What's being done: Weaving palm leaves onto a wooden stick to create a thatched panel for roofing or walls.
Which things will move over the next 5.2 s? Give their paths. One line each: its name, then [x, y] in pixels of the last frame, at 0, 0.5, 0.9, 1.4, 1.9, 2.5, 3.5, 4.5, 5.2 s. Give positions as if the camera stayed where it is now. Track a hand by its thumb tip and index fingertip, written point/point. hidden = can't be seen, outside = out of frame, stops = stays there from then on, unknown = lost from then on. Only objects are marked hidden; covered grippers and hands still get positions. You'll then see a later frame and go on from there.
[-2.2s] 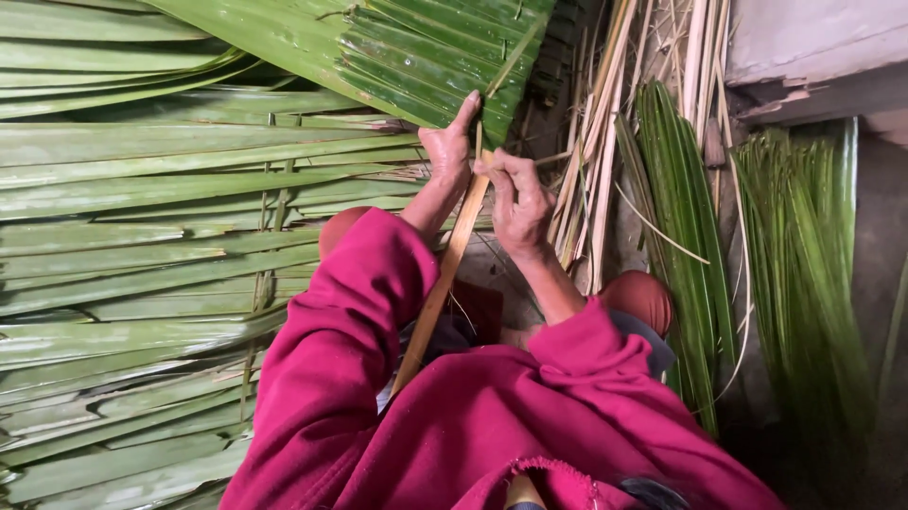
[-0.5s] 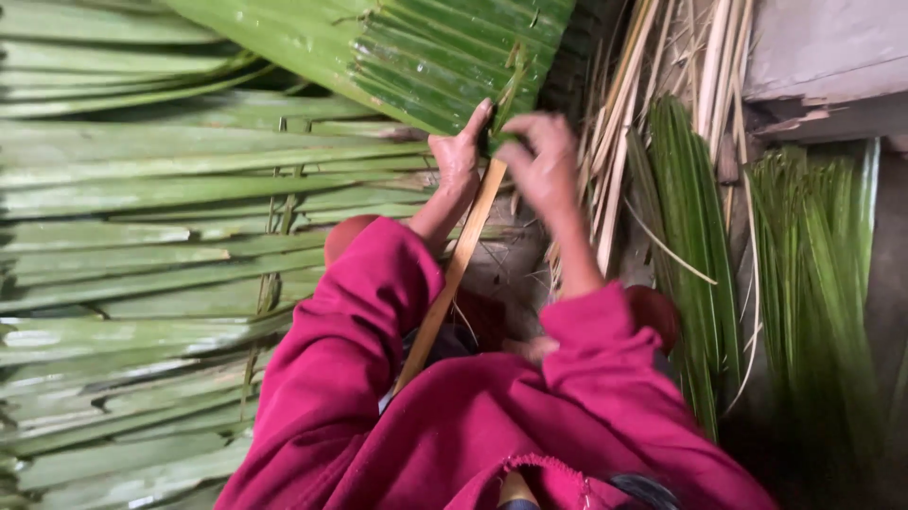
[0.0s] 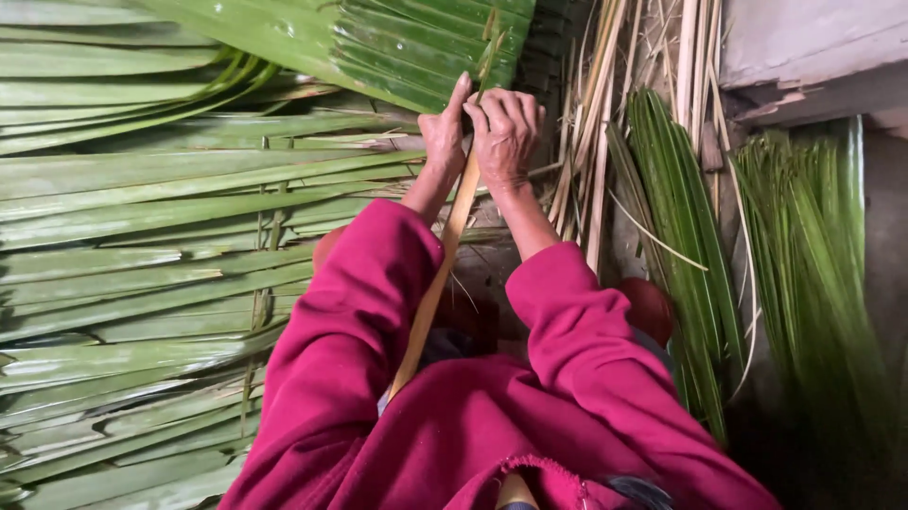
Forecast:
woven palm leaf panel on a wooden stick: [411, 42] [405, 52] [415, 52] [429, 52] [423, 51] [418, 57] [418, 62] [413, 67] [411, 71]
thin green stitching strip: [484, 71] [489, 83] [486, 78] [476, 76] [483, 80] [479, 94] [476, 106] [470, 119] [467, 128]
left hand: [465, 84]/[475, 99] [466, 88]/[471, 90] [474, 94]/[470, 86] [414, 117]/[419, 75] [471, 104]/[481, 53] [461, 100]/[481, 56] [473, 106]/[483, 63] [455, 102]/[480, 63] [456, 96]/[480, 63]
right hand: [470, 104]/[479, 100] [466, 116]/[474, 121] [462, 121]/[471, 139] [470, 132]/[474, 110] [468, 122]/[477, 127] [460, 135]/[467, 151] [458, 143]/[466, 150] [449, 160]/[453, 162] [444, 170]/[448, 164]

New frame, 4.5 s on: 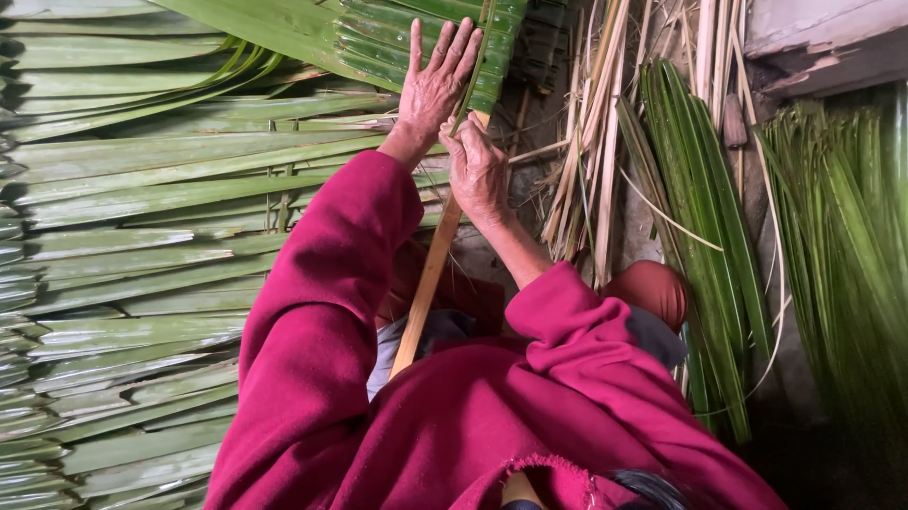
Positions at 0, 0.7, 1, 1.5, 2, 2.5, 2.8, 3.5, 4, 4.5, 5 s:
woven palm leaf panel on a wooden stick: [400, 35] [398, 40] [398, 41] [397, 45] [379, 80] stops
thin green stitching strip: [465, 91] [463, 101] [462, 104] [444, 98] [427, 91] stops
brownish-green palm leaf: [645, 173] [645, 173] [645, 173] [645, 173] [645, 173] [619, 177] [648, 177] [589, 231] [574, 215] [584, 218] [574, 228]
glossy green palm leaf: hidden hidden hidden hidden hidden hidden hidden [671, 147] [678, 138] [678, 149] [638, 180]
left hand: [455, 75]/[479, 31] [455, 69]/[478, 30] [461, 74]/[479, 33] [437, 73]/[457, 30] [441, 136]/[426, 127] [521, 179]/[516, 167] [533, 178]/[531, 167] [576, 167]/[575, 166] [566, 166]/[564, 162] [571, 165]/[568, 163] [573, 139]/[574, 134]
right hand: [446, 136]/[449, 137] [440, 146]/[444, 140] [438, 150]/[442, 141] [472, 161]/[487, 123] [624, 204]/[650, 177] [631, 188]/[649, 173] [666, 160]/[675, 150] [648, 161]/[661, 149] [653, 168]/[663, 157] [698, 146]/[700, 138] [655, 185]/[658, 171]

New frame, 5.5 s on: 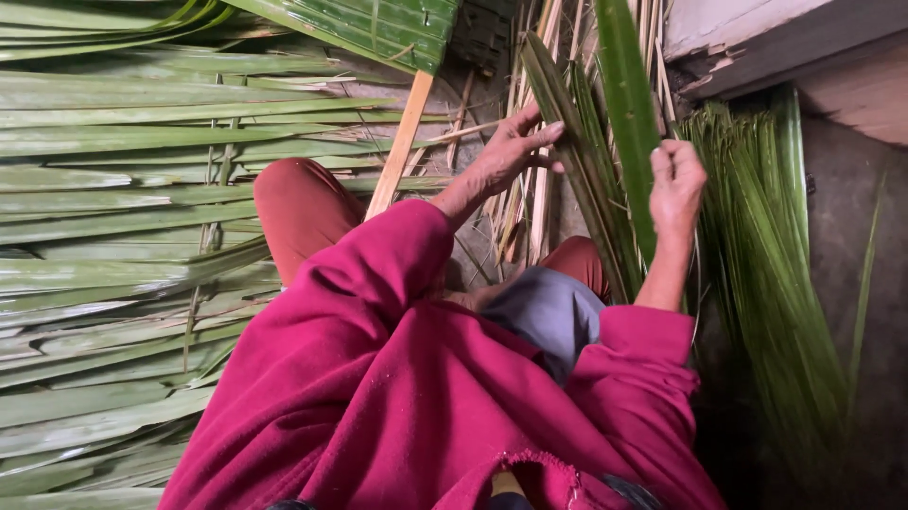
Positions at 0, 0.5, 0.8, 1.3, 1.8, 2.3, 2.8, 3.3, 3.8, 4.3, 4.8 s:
brownish-green palm leaf: [592, 177] [600, 180] [602, 167] [578, 167] [565, 185] [594, 186] [558, 191] [535, 136] [534, 156] [524, 145] [545, 138]
glossy green palm leaf: [638, 142] [610, 166] [608, 169] [603, 172] [596, 170] [643, 144] [592, 158] [551, 173] [555, 185] [546, 176] [551, 178]
left hand: [563, 130]/[564, 104] [569, 126]/[569, 111] [568, 127]/[571, 102] [544, 107]/[553, 93] [517, 121]/[518, 112] [498, 86]/[510, 66] [509, 100]/[520, 99] [513, 113]/[524, 107] [512, 131]/[523, 133] [509, 123]/[516, 127] [453, 116]/[451, 127]
right hand: [659, 149]/[657, 144] [616, 157]/[636, 127] [581, 187]/[588, 152] [611, 158]/[602, 141] [599, 184]/[608, 173] [653, 171]/[664, 114] [609, 186]/[605, 131] [579, 166]/[582, 140] [588, 164]/[586, 141] [573, 152]/[568, 132] [526, 126]/[519, 112]

